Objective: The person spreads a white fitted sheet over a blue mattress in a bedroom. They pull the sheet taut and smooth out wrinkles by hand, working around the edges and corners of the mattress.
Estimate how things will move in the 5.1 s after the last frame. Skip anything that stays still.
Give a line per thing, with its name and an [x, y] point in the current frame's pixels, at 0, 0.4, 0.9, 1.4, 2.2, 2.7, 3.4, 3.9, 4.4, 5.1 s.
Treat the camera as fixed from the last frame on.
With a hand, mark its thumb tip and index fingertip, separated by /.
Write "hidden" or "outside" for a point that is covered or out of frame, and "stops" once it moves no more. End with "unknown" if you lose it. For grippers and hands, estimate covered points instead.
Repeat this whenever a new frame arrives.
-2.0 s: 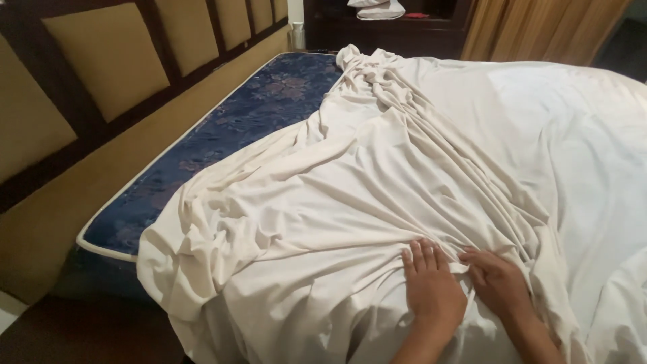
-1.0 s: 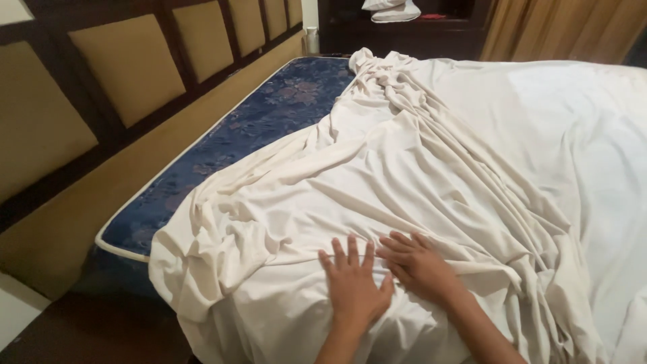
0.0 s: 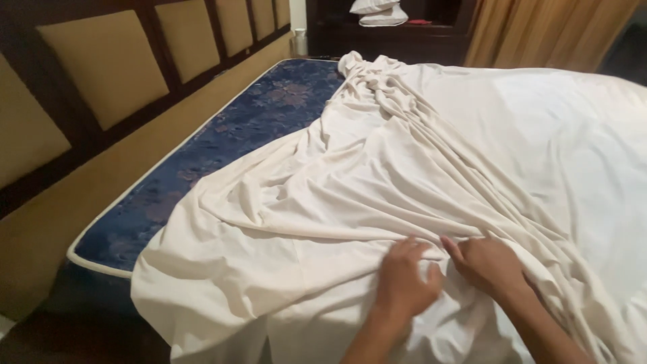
white bed sheet: [430, 192] [413, 177] [386, 159] [385, 158] [400, 166] [405, 185] [396, 185] [396, 179] [431, 199] [429, 175]
left hand: [430, 266]/[425, 247] [302, 239]/[285, 214] [306, 197]/[294, 176] [313, 174]/[309, 158] [299, 189]/[296, 177] [304, 289]/[288, 259] [311, 227]/[296, 201] [318, 205]/[304, 182] [348, 256]/[333, 240] [389, 237]/[377, 211]
right hand: [446, 243]/[465, 264] [334, 248]/[336, 222] [335, 203]/[342, 182] [342, 182]/[351, 168] [337, 194]/[347, 192] [331, 280]/[346, 250] [330, 233]/[340, 206] [335, 212]/[338, 189] [371, 258]/[366, 246] [410, 241]/[411, 217]

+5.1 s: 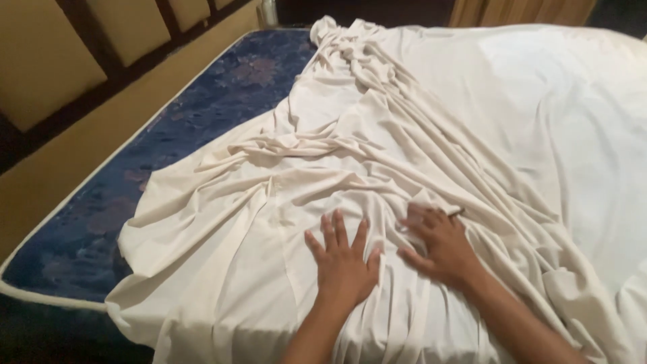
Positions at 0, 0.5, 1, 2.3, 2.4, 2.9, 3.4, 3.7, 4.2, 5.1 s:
white bed sheet: [420, 172] [405, 164] [416, 172] [357, 183] [352, 180] [362, 183] [393, 205] [399, 202] [370, 180] [460, 218]
left hand: [378, 251]/[361, 219] [370, 212]/[352, 181] [362, 216]/[348, 183] [214, 273]/[210, 240] [209, 261]/[206, 229] [199, 228]/[197, 213] [232, 304]/[216, 277] [232, 296]/[222, 261] [216, 247]/[217, 212] [393, 331]/[391, 296]
right hand: [402, 253]/[401, 223] [404, 210]/[405, 178] [400, 217]/[400, 184] [274, 294]/[277, 249] [263, 283]/[270, 240] [245, 255]/[252, 220] [281, 322]/[281, 282] [276, 330]/[285, 274] [236, 280]/[263, 229] [407, 335]/[415, 292]

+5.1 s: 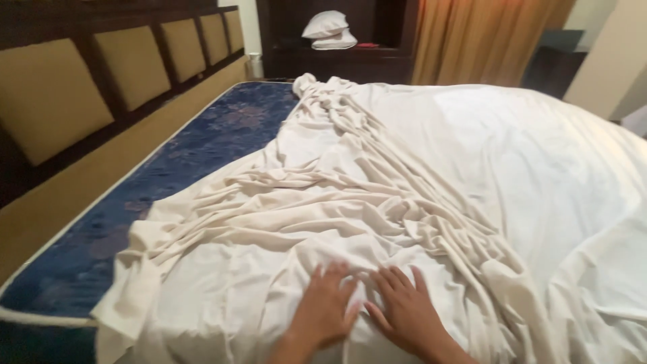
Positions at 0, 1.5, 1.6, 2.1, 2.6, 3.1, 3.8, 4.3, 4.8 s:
white bed sheet: [404, 212] [415, 206] [414, 208] [399, 200] [349, 186] [336, 177] [362, 193] [377, 213] [389, 201]
left hand: [357, 304]/[355, 278] [445, 285]/[416, 261] [444, 287]/[416, 263] [424, 259]/[416, 254] [247, 224]/[231, 204] [244, 193]/[227, 181] [236, 228]/[230, 224] [306, 273]/[292, 249] [355, 277]/[338, 251]
right hand: [368, 308]/[374, 274] [448, 279]/[442, 262] [445, 278]/[439, 259] [423, 255]/[426, 243] [276, 229]/[286, 209] [268, 197]/[281, 176] [270, 229]/[279, 226] [331, 276]/[333, 252] [363, 269]/[364, 252]

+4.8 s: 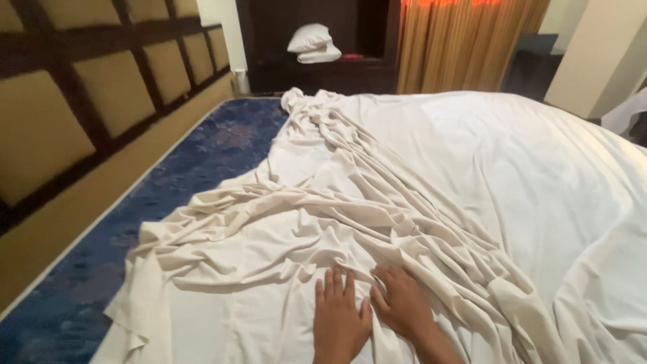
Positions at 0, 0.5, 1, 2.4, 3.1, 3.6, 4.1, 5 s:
white bed sheet: [394, 217] [400, 197] [433, 165] stops
left hand: [367, 299]/[347, 273] [363, 278]/[346, 251] [355, 335]/[342, 306] outside/[581, 95] outside outside outside outside
right hand: [374, 290]/[374, 272] [372, 275]/[371, 268] [394, 324]/[380, 285] outside outside outside outside outside

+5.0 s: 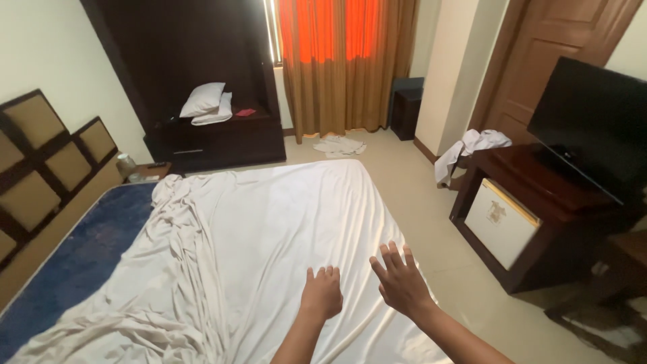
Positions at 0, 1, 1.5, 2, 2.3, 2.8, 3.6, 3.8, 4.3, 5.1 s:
left hand: [335, 293]/[333, 268] [387, 283]/[385, 261] [403, 252]/[392, 245] [405, 262]/[391, 248] [403, 266]/[389, 252] [406, 266]/[390, 251] [424, 240]/[405, 229] [425, 238]/[406, 227] [421, 232]/[404, 222] [413, 189]/[398, 184]
right hand: [384, 281]/[374, 256] [436, 274]/[422, 250] [439, 249]/[428, 229] [446, 249]/[433, 228] [446, 248]/[433, 228] [443, 252]/[430, 233] [444, 208]/[429, 197] [443, 208]/[427, 198] [443, 206]/[429, 197] [422, 166]/[410, 158]

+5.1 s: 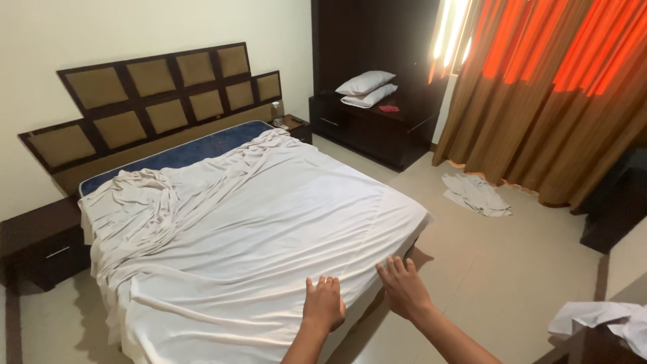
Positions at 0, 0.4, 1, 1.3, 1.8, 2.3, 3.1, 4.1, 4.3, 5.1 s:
left hand: [339, 300]/[333, 278] [332, 288]/[325, 267] [333, 238]/[324, 224] [352, 230]/[340, 219] [358, 225]/[347, 214] [354, 211]/[343, 201] [385, 191]/[372, 185] [387, 171]/[374, 165] [396, 168]/[383, 164] [391, 165]/[378, 161]
right hand: [389, 287]/[381, 261] [384, 281]/[374, 256] [386, 223]/[372, 207] [391, 206]/[375, 193] [396, 202]/[382, 190] [398, 189]/[383, 177] [409, 172]/[395, 162] [421, 155]/[409, 148] [422, 149]/[410, 142] [421, 146]/[408, 139]

